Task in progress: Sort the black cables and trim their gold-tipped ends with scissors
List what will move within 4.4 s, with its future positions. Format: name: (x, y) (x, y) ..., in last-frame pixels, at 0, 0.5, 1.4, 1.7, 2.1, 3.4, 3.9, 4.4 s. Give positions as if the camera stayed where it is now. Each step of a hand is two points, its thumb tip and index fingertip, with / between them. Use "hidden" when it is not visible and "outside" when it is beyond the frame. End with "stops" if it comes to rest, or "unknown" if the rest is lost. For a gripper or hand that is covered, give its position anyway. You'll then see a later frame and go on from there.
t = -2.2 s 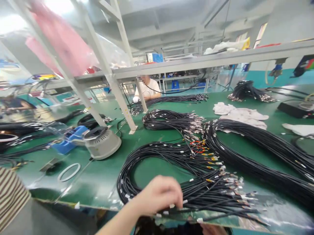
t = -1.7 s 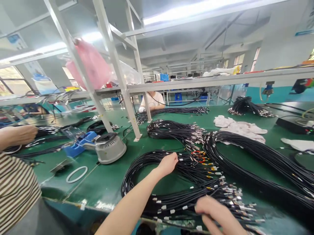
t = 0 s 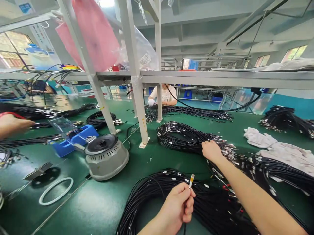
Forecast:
black cable with gold-tipped end: (185, 225) (166, 213) (172, 225) (169, 220) outside (182, 162) hidden hidden
black cable with gold-tipped end: hidden hidden hidden hidden hidden hidden outside (107, 218)
left hand: (194, 188)/(194, 194) (208, 213)/(213, 226) outside outside (210, 214)/(212, 216) (136, 200)/(138, 193) outside/(119, 222) (110, 227)/(111, 222)
right hand: (200, 148)/(201, 146) (217, 211)/(224, 227) outside outside outside unknown

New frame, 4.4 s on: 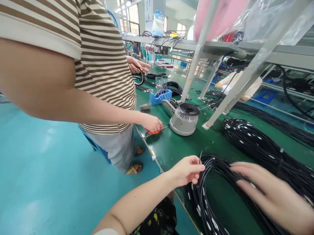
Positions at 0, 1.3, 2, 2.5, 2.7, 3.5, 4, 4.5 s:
black cable with gold-tipped end: (200, 162) (202, 162) (251, 173) (242, 175) (259, 185) (267, 183) (218, 169) (214, 162)
right hand: (228, 188)/(219, 173) (202, 200)/(203, 199) (306, 162)/(299, 166) (313, 209)/(301, 212) outside outside outside outside

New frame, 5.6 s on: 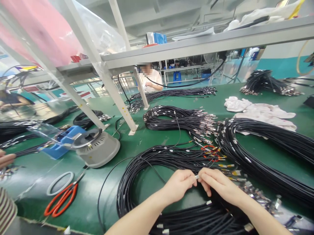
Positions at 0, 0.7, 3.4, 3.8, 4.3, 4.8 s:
black cable with gold-tipped end: (106, 179) (103, 183) (165, 122) (158, 131) hidden hidden
left hand: (197, 177)/(197, 187) (202, 180)/(203, 185) (160, 133)/(161, 133) (153, 139)/(152, 137) (120, 196)/(122, 187) outside
right hand: (200, 174)/(202, 185) (202, 175)/(211, 189) (203, 211)/(192, 203) (135, 163)/(136, 163) (152, 143)/(151, 145) (157, 153)/(158, 155)

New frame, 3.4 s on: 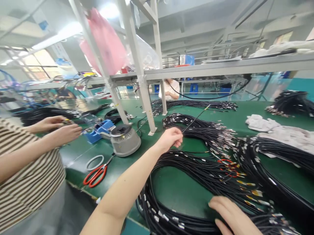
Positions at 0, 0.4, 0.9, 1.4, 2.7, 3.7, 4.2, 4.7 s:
black cable with gold-tipped end: hidden hidden hidden hidden (154, 201) (157, 191) (153, 194) (151, 195)
left hand: (182, 136)/(182, 137) (182, 138)/(180, 137) (144, 182)/(145, 176) outside (153, 200)/(157, 196) (165, 194)/(158, 184) unknown
right hand: (218, 216)/(208, 205) (159, 157)/(159, 158) (175, 143)/(174, 145) (176, 153)/(177, 156) (196, 230)/outside (166, 198)/(166, 196) (162, 193)/(167, 193) (167, 169)/(169, 170)

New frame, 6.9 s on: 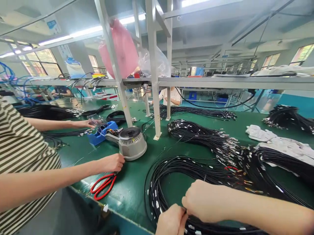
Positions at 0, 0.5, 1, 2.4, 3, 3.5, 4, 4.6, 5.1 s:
black cable with gold-tipped end: (186, 211) (218, 180) (197, 152) (149, 173) (148, 172) (150, 170) (153, 169) (153, 167) (155, 166)
right hand: (193, 210)/(194, 210) (255, 151)/(263, 158) (245, 161)/(248, 169) (223, 184)/(227, 195) (219, 187)/(224, 201) (219, 187)/(225, 201) (222, 189)/(228, 201) (218, 191)/(224, 203) (219, 191)/(226, 203)

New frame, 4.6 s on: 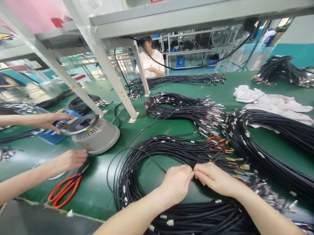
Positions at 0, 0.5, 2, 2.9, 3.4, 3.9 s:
black cable with gold-tipped end: (112, 163) (112, 163) (123, 155) (123, 154) (120, 168) (147, 138)
left hand: (192, 173)/(191, 180) (196, 176)/(196, 180) (193, 177)/(191, 186) (191, 176)/(192, 187) (186, 160)/(184, 169) (187, 120)/(183, 117)
right hand: (195, 172)/(201, 183) (196, 172)/(202, 183) (198, 179)/(203, 187) (197, 180)/(198, 184) (196, 183)/(196, 185) (198, 185)/(195, 189)

